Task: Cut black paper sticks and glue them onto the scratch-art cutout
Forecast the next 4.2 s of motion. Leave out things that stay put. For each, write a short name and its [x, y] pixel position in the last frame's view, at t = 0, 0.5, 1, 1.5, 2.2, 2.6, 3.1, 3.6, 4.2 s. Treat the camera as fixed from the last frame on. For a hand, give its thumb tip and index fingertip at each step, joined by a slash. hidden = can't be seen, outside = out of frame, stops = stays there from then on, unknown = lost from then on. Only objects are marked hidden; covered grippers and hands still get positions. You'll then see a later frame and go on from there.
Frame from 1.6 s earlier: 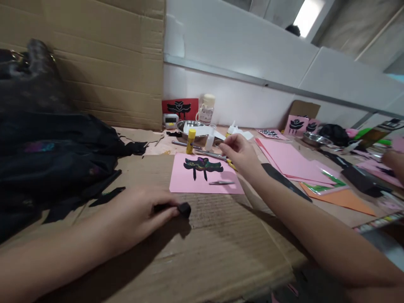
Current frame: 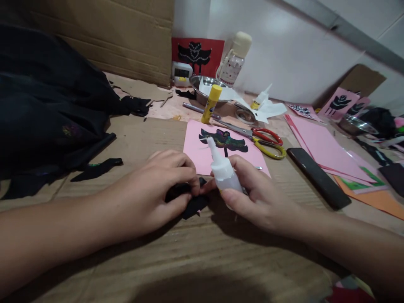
white squeeze glue bottle: [225, 173] [243, 166] [236, 180] [231, 176] hidden hidden [337, 222] [313, 201] [244, 192]
left hand: [188, 190]/[195, 199] [196, 204]/[205, 208] [194, 205]/[201, 208] [191, 197]/[202, 204] [210, 204]/[201, 213] [185, 145]/[184, 174] [164, 115]/[162, 107] [159, 99]/[152, 109] [170, 159]/[177, 163]
right hand: [211, 195]/[210, 181] [226, 174]/[220, 146] [214, 145]/[220, 173] [233, 138]/[216, 175] unknown

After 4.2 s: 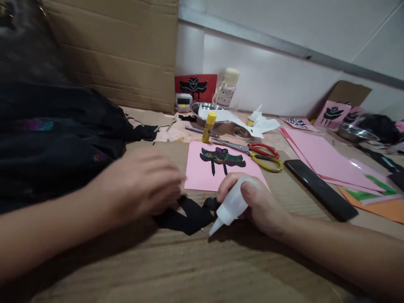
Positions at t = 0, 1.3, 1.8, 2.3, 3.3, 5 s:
black fabric scrap: [187, 217] [187, 217] [206, 209] [201, 211] stops
white squeeze glue bottle: [234, 204] [242, 188] [238, 187] [232, 195] [217, 198] [240, 188]
left hand: [174, 178]/[181, 181] outside [189, 238]/[205, 235] [194, 230]/[201, 222] [189, 228]/[202, 230] [192, 231]/[200, 233]
right hand: [239, 182]/[220, 203] [253, 159]/[226, 182] [234, 168]/[225, 187] [225, 180]/[219, 195] [204, 181]/[214, 201] [221, 196]/[221, 190]

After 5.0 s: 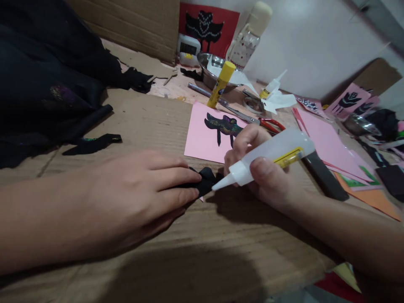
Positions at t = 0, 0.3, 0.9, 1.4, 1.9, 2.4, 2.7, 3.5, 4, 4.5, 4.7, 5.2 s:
black fabric scrap: [204, 181] [203, 180] [203, 180] [202, 180] [202, 179] [202, 179] [202, 178] [203, 181] [187, 186] stops
white squeeze glue bottle: [268, 158] [258, 164] [237, 164] [234, 167] [234, 168] [236, 172] [237, 173] [249, 173] [253, 128] [239, 139] [242, 138] [251, 139]
left hand: [193, 202]/[200, 204] [189, 201]/[198, 201] [187, 201]/[195, 203] [191, 204]/[194, 202] [185, 197]/[196, 200] [186, 197]/[193, 203] [184, 196]/[194, 202] [191, 198]/[196, 204] [154, 91]/[158, 104] [176, 101]/[176, 91] [178, 91]/[177, 82] [244, 102]/[246, 106]
right hand: [245, 164]/[234, 160] [258, 167]/[218, 183] [219, 160]/[222, 171] [216, 163]/[217, 172] [211, 166]/[217, 175] [208, 176]/[214, 179] [207, 180]/[215, 179] [218, 175]/[221, 181] [243, 148]/[217, 122] [218, 156]/[217, 124] [220, 151]/[217, 132] [231, 154]/[223, 126]

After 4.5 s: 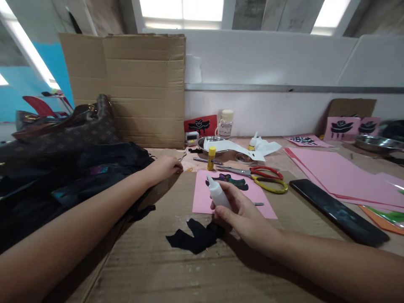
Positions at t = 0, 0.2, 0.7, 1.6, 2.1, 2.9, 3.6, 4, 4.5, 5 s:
black fabric scrap: [194, 237] [194, 237] [194, 237] [194, 237] [194, 237] [199, 236] [202, 245] [197, 247] [197, 249] [194, 247]
white squeeze glue bottle: [218, 195] [218, 195] [217, 196] [218, 209] [239, 155] [231, 157] stops
left hand: [186, 171]/[186, 165] [187, 166]/[186, 160] [208, 180]/[211, 180] [217, 191]/[214, 200] [208, 209]/[198, 213] [185, 215]/[197, 225] [188, 220]/[196, 228] [190, 219]/[196, 228] [189, 219]/[196, 229] [188, 219]/[196, 232]
right hand: [210, 209]/[209, 185] [210, 205]/[210, 191] [215, 206]/[211, 187] [216, 224]/[207, 194] [231, 160]/[230, 154] [231, 162]/[226, 157] [215, 261]/[230, 259] [221, 299]/[224, 286] outside/[226, 281] outside/[225, 289]

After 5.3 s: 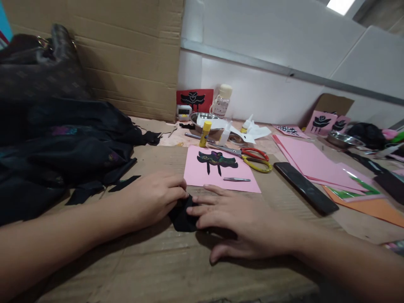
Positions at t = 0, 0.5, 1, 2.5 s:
black fabric scrap: [183, 215] [187, 213] [205, 195] [189, 189]
black smartphone: [305, 188] [305, 188] [305, 188] [312, 182]
left hand: [179, 191]/[186, 202] [186, 190]/[193, 193] [223, 206]/[214, 201] [203, 189]/[187, 198]
right hand: [207, 269]/[196, 238] [200, 208]/[198, 211] [215, 181]/[213, 188] [297, 184]/[300, 168]

